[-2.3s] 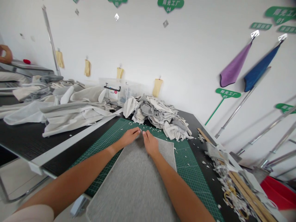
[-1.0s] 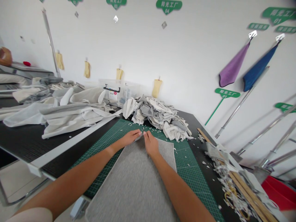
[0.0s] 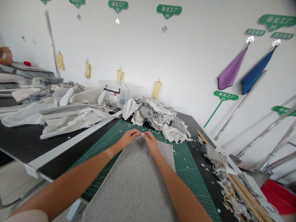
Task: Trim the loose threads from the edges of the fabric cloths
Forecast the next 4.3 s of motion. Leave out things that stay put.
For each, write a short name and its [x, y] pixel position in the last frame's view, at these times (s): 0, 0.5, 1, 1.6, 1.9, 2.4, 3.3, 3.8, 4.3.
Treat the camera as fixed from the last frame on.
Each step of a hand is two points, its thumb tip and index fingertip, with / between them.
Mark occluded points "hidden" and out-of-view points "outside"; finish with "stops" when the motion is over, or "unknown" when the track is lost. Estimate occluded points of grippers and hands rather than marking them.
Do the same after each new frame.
gray hemmed cloth: [134, 183] [134, 184] [135, 184] [134, 184] [134, 184] [134, 183] [134, 184] [134, 183] [139, 179]
left hand: [140, 133]/[140, 135] [139, 133]/[140, 136] [139, 134]/[141, 136] [139, 134]/[141, 137] [140, 134]/[141, 137] [139, 134]/[141, 136] [140, 135]/[140, 137] [138, 133]/[140, 135] [132, 133]/[133, 131]

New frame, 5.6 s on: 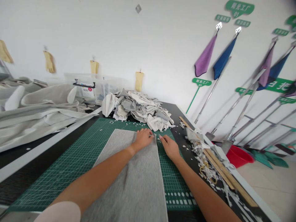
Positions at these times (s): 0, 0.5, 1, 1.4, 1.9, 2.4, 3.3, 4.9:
left hand: [153, 136]/[152, 135] [154, 135]/[155, 134] [154, 134]/[154, 132] [154, 134]/[156, 134] [155, 135]/[156, 136] stops

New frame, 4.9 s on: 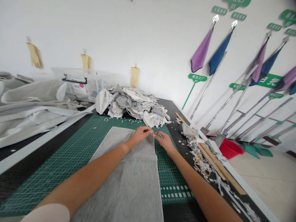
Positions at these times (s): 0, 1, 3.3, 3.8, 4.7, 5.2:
gray hemmed cloth: [127, 173] [122, 155] [110, 167] stops
blue thread snips: hidden [148, 157] [162, 136] [158, 136] hidden hidden
left hand: [152, 132]/[153, 133] [130, 89]/[132, 88] [153, 137]/[154, 136] stops

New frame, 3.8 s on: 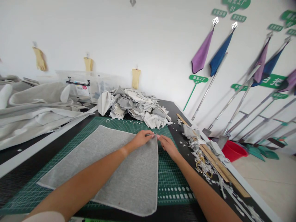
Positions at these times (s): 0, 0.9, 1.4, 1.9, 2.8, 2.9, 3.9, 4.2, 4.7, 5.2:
right hand: [159, 136]/[160, 143] [159, 137]/[158, 143] [159, 138]/[158, 142] [158, 138]/[158, 143] [158, 138]/[158, 143] [158, 138]/[158, 143] [158, 138]/[157, 143] [158, 138]/[157, 142] [160, 135]/[159, 141] [154, 140]/[157, 144]

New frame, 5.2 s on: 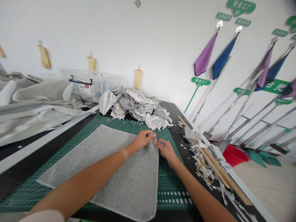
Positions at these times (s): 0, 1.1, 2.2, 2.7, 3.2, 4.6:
gray hemmed cloth: [112, 170] [132, 119] [130, 170] [131, 174] stops
blue thread snips: [160, 142] [185, 117] [161, 132] [162, 134] hidden hidden
left hand: [155, 135]/[156, 136] [118, 63]/[120, 64] [134, 127]/[140, 125] [154, 133]/[155, 133] stops
right hand: [154, 142]/[158, 146] [178, 120]/[183, 126] [157, 133]/[159, 136] [158, 134]/[159, 136] unknown

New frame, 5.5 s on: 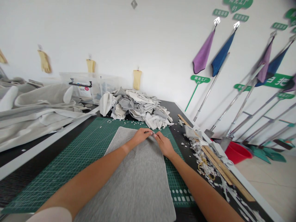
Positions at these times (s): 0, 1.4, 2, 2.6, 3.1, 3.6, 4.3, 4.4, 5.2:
gray hemmed cloth: [132, 174] [132, 174] [132, 173] [132, 173] [132, 173] [137, 160] [131, 122] [132, 128] [146, 113]
left hand: [152, 133]/[154, 134] [152, 133]/[154, 134] [153, 133]/[154, 134] [153, 134]/[154, 134] [153, 133]/[154, 133] [142, 106]/[143, 106] [83, 60]/[84, 60] [85, 64]/[87, 66] [81, 57]/[86, 62]
right hand: [156, 135]/[156, 138] [156, 135]/[156, 139] [158, 134]/[157, 139] [159, 136]/[161, 137] [156, 136]/[157, 141] [154, 143]/[155, 145] [187, 115]/[181, 116] [193, 109]/[185, 110] [212, 82]/[209, 84]

